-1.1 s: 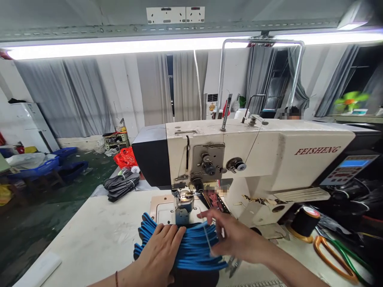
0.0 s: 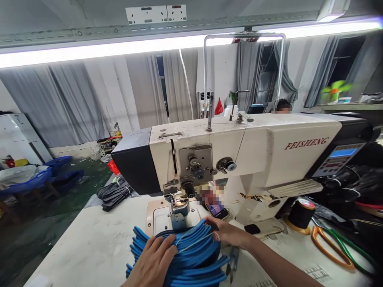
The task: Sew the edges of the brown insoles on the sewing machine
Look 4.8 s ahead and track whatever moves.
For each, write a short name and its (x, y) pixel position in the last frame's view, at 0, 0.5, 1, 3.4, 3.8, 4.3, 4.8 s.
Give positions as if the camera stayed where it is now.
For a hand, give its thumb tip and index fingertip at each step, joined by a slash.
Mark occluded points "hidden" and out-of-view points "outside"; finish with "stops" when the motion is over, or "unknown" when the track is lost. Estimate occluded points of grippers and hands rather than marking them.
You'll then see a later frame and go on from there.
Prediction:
stack of brown insoles with blue edges: (181, 257) (178, 269) (183, 284) hidden (187, 283) (195, 275) (185, 282)
white elastic band: (196, 237) (195, 236) (193, 239) hidden (187, 229) (191, 226) (183, 228)
left hand: (166, 275)/(177, 254) (156, 280)/(165, 254) (159, 275)/(163, 251) unknown
right hand: (211, 238)/(204, 231) (223, 259)/(203, 231) outside/(226, 253) unknown

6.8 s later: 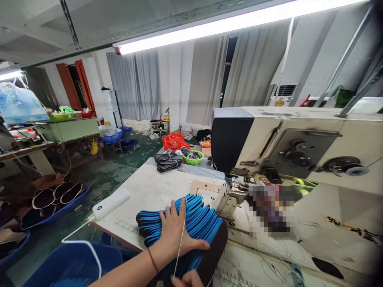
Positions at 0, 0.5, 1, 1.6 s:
stack of brown insoles with blue edges: (184, 235) (181, 235) (173, 227) (173, 225)
white elastic band: hidden (174, 246) (168, 225) (173, 236)
left hand: (207, 240)/(182, 198) (161, 219)/(165, 220) (181, 205)/(171, 201) (183, 199)/(173, 184)

